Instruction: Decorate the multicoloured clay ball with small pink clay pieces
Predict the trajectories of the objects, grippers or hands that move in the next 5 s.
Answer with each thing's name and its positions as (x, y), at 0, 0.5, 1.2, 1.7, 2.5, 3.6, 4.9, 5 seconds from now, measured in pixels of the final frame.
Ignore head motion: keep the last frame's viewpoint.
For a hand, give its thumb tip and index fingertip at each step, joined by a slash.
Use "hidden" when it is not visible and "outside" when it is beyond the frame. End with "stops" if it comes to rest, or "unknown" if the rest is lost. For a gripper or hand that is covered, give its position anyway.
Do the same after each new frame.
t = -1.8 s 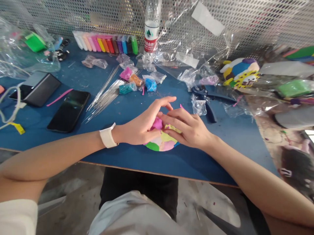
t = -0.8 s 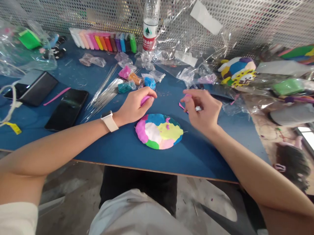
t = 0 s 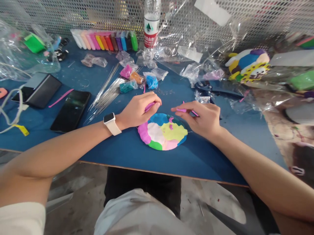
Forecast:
large pink clay lump: (150, 106) (149, 112) (152, 113) (153, 120) hidden hidden (154, 117) hidden
small pink clay piece: (181, 110) (177, 114) (172, 118) (169, 120) (168, 119) hidden hidden (169, 120)
left hand: (161, 104)/(160, 109) (161, 110)/(162, 113) (164, 117)/(164, 115) (166, 123)/(166, 120) (166, 122)/(164, 121) (167, 124)/(170, 119) (167, 127)/(170, 123) (168, 125)/(170, 117)
right hand: (174, 113)/(175, 111) (177, 114)/(165, 107) (172, 117)/(164, 117) (167, 124)/(169, 121) (168, 123)/(169, 121) (168, 122)/(169, 120) (165, 126)/(166, 122) (167, 121)/(167, 119)

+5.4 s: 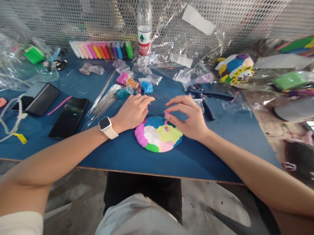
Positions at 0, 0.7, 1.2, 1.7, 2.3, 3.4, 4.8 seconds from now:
small pink clay piece: (167, 114) (166, 121) hidden hidden hidden (165, 120) (165, 120)
left hand: (147, 107)/(155, 101) (160, 123)/(166, 121) (162, 125)/(167, 122) (160, 124)/(166, 123) stops
right hand: (166, 114)/(165, 114) (161, 125)/(161, 122) (162, 125)/(162, 126) (161, 126)/(161, 124) stops

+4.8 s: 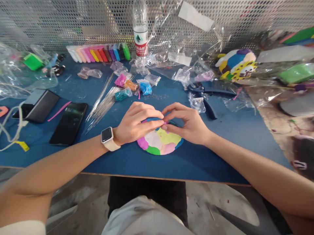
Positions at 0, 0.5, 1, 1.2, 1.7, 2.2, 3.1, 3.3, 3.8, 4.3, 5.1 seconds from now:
small pink clay piece: (164, 123) (164, 123) (162, 123) (162, 124) (163, 125) (161, 129) (162, 127) (161, 129) (161, 127) (164, 126) (165, 123)
left hand: (160, 125)/(163, 125) (159, 123)/(162, 122) (162, 127)/(164, 120) (164, 129)/(164, 121) (163, 130)/(165, 123) (164, 133)/(168, 125) (164, 134)/(166, 127) (163, 132)/(164, 128) (163, 130)/(163, 127) stops

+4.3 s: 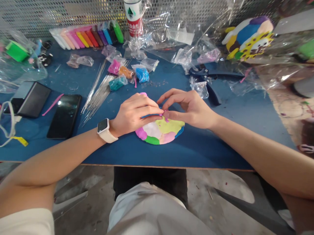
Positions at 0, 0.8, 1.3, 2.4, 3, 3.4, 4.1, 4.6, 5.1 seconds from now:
large pink clay lump: (143, 95) (142, 94) (142, 112) hidden hidden hidden hidden hidden (141, 94)
small pink clay piece: (162, 114) (163, 110) (162, 109) (163, 113) (160, 108) (160, 109) (161, 109) (162, 109) (164, 112)
left hand: (161, 118)/(164, 115) (161, 116)/(162, 112) (162, 113)/(164, 108) (163, 118)/(164, 110) (153, 105)/(160, 101) (152, 107)/(161, 103) (152, 108)/(160, 109) (152, 106)/(162, 114) (151, 108)/(163, 114)
right hand: (162, 117)/(163, 113) (163, 117)/(163, 112) (162, 118)/(162, 113) (162, 119)/(162, 115) (159, 111)/(160, 111) (161, 107)/(161, 110) (164, 105)/(164, 111) (165, 104)/(163, 108) (170, 93)/(165, 109)

